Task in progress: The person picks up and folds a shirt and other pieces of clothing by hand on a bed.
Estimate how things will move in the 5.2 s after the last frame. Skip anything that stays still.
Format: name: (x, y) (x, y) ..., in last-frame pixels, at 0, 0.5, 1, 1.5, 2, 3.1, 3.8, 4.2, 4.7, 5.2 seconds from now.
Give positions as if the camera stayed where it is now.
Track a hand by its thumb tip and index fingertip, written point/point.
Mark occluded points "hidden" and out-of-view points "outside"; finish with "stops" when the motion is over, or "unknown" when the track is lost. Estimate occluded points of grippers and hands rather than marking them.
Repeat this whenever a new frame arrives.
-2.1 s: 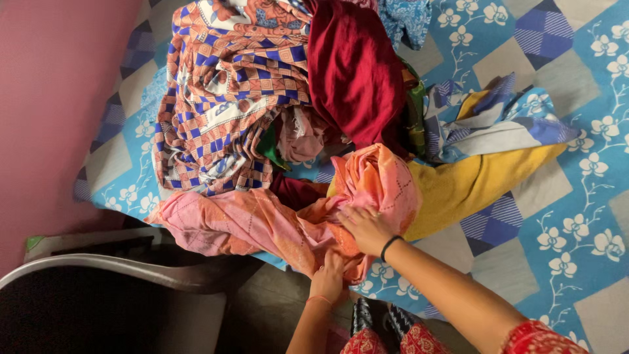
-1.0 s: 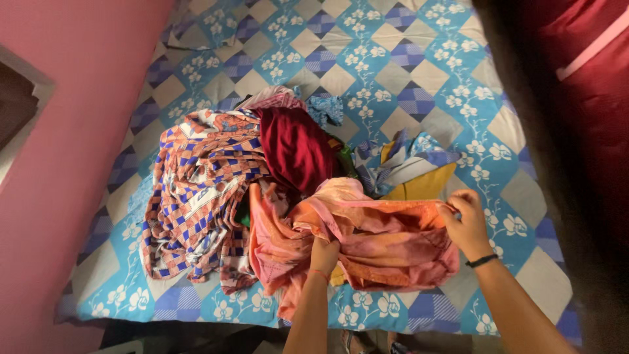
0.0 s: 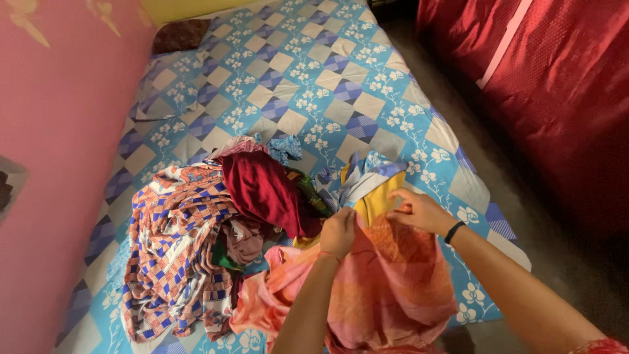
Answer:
pink and orange patterned cloth: (364, 285) (378, 264) (396, 251) (378, 270) (360, 272) (326, 270) (332, 271) (338, 279) (334, 283) (322, 293)
left hand: (353, 212)/(353, 213) (365, 217)/(363, 213) (388, 223)/(375, 218) (335, 218)/(331, 218) (350, 214)/(360, 204) (255, 206)/(252, 208) (334, 270)/(330, 275) (341, 320)/(334, 323) (377, 313)/(369, 312) (358, 312)/(353, 317)
right hand: (390, 216)/(395, 202) (431, 154)/(427, 155) (498, 96)/(493, 94) (413, 205)/(402, 198) (376, 212)/(369, 201) (369, 279)/(356, 276) (378, 269)/(380, 260) (403, 251)/(399, 252) (394, 271)/(392, 266) (349, 276)/(345, 268)

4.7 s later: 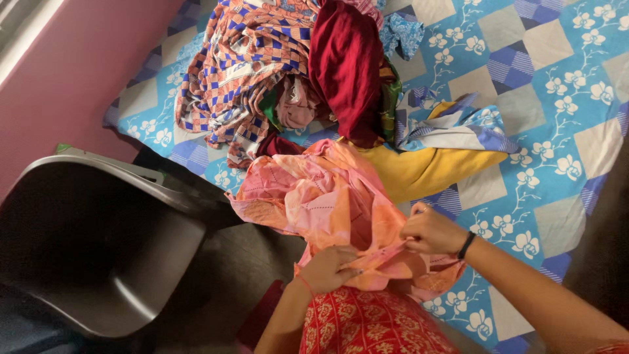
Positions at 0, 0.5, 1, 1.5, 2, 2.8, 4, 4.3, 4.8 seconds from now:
pink and orange patterned cloth: (339, 216) (326, 213) (325, 209) (324, 224) (350, 210) (436, 180) (412, 198) (407, 194) (408, 177)
left hand: (357, 272)/(351, 264) (343, 255)/(337, 254) (319, 231)/(326, 215) (315, 217)/(324, 209) (334, 171)/(330, 162) (468, 98)/(470, 94) (431, 157)/(431, 154) (415, 178)/(421, 175) (416, 206)/(421, 199)
right hand: (405, 246)/(406, 241) (362, 214)/(364, 204) (358, 236)/(351, 221) (396, 216)/(392, 219) (487, 190)/(474, 196) outside (488, 181)/(511, 149) (464, 163)/(468, 144) (490, 150)/(504, 138)

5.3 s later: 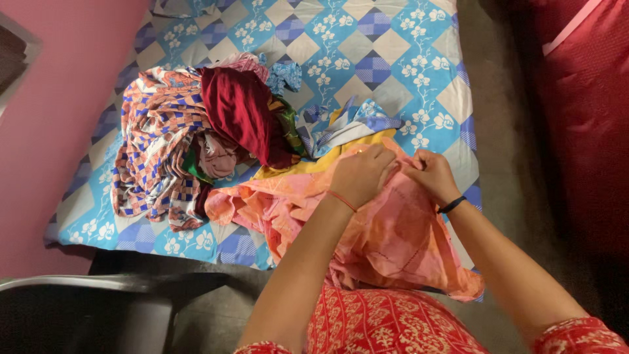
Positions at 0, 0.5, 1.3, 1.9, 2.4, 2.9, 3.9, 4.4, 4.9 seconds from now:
pink and orange patterned cloth: (369, 221) (370, 233) (370, 229) (368, 236) (369, 251) (369, 253) (389, 273) (407, 278) (396, 273)
left hand: (395, 172)/(392, 165) (378, 189)/(385, 183) (385, 181)/(390, 176) (403, 177)/(400, 158) (413, 186)/(414, 165) (398, 218)/(389, 207) (354, 241)/(349, 236) (350, 220)/(343, 218) (363, 225)/(362, 221)
right hand: (405, 169)/(423, 171) (408, 192)/(411, 180) (419, 171)/(427, 172) (413, 175)/(419, 176) (417, 193)/(421, 185) (443, 202)/(446, 197) (553, 228)/(556, 230) (563, 228)/(578, 218) (481, 227)/(476, 223)

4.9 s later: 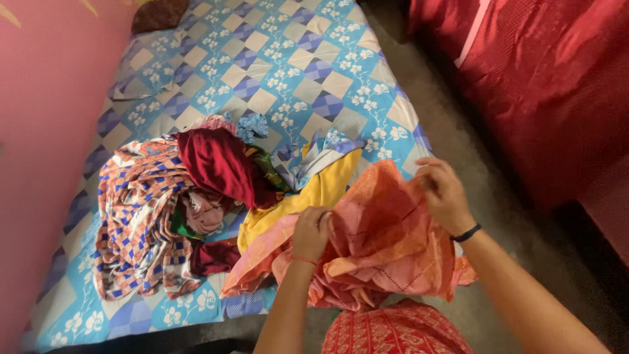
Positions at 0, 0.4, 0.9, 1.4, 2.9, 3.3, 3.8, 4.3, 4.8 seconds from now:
pink and orange patterned cloth: (369, 246) (345, 258) (342, 255) (344, 251) (339, 264) (333, 268) (338, 259) (352, 247) (353, 236)
left hand: (328, 213)/(327, 210) (326, 223)/(325, 215) (318, 244)/(310, 227) (311, 247)/(310, 244) (310, 221)/(310, 217) (313, 223)/(314, 218) (309, 246)/(304, 236) (339, 251)/(333, 253) (332, 245)/(330, 244)
right hand: (423, 182)/(418, 180) (348, 229)/(342, 219) (357, 210)/(352, 206) (361, 203)/(358, 199) (333, 231)/(325, 225) (327, 237)/(322, 230) (336, 216)/(333, 213) (357, 194)/(353, 190) (361, 164)/(361, 161)

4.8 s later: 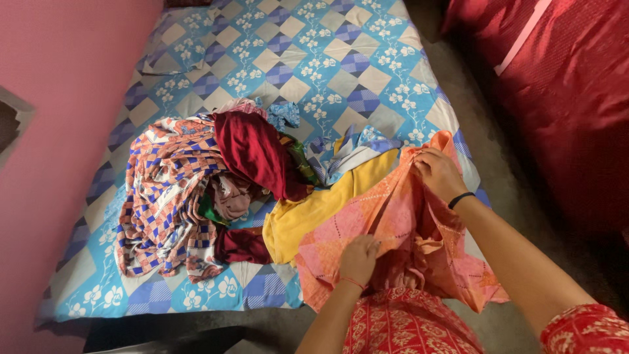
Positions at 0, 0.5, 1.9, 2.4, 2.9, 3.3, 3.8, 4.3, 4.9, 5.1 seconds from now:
pink and orange patterned cloth: (401, 236) (403, 228) (390, 225) (379, 231) (390, 236) (387, 237) (383, 235) (385, 236) (379, 262) (382, 265)
left hand: (379, 242)/(375, 241) (384, 241)/(377, 237) (324, 231)/(337, 219) (294, 205)/(301, 196) (321, 240)/(335, 231) (324, 221)/(330, 207) (300, 203)/(306, 201) (306, 201)/(306, 196) (355, 207)/(366, 198) (361, 214)/(367, 201)
right hand: (419, 165)/(418, 161) (422, 152)/(422, 147) (404, 137)/(403, 133) (415, 150)/(412, 145) (416, 151)/(414, 146) (422, 151)/(419, 145) (420, 155)/(420, 150) (426, 158)/(424, 152) (374, 234)/(372, 224) (377, 239)/(372, 229)

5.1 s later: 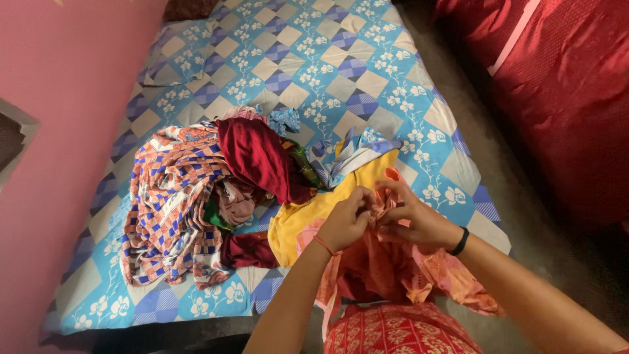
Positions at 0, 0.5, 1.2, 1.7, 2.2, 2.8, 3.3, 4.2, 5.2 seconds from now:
pink and orange patterned cloth: (391, 261) (392, 241) (381, 212) (405, 221) (405, 225) (391, 233) (382, 235) (384, 270) (384, 240)
left hand: (367, 212)/(372, 199) (327, 241)/(330, 232) (230, 200)/(233, 197) (319, 270)/(323, 262) (374, 254)/(369, 251) (292, 247)/(288, 247) (283, 230)/(278, 223) (358, 229)/(356, 217) (327, 244)/(313, 242)
right hand: (384, 235)/(379, 226) (399, 191)/(393, 187) (437, 129)/(432, 124) (441, 131)/(437, 127) (430, 141)/(426, 137) (439, 157)/(434, 152) (425, 156)/(422, 151) (378, 238)/(369, 240) (393, 191)/(387, 188)

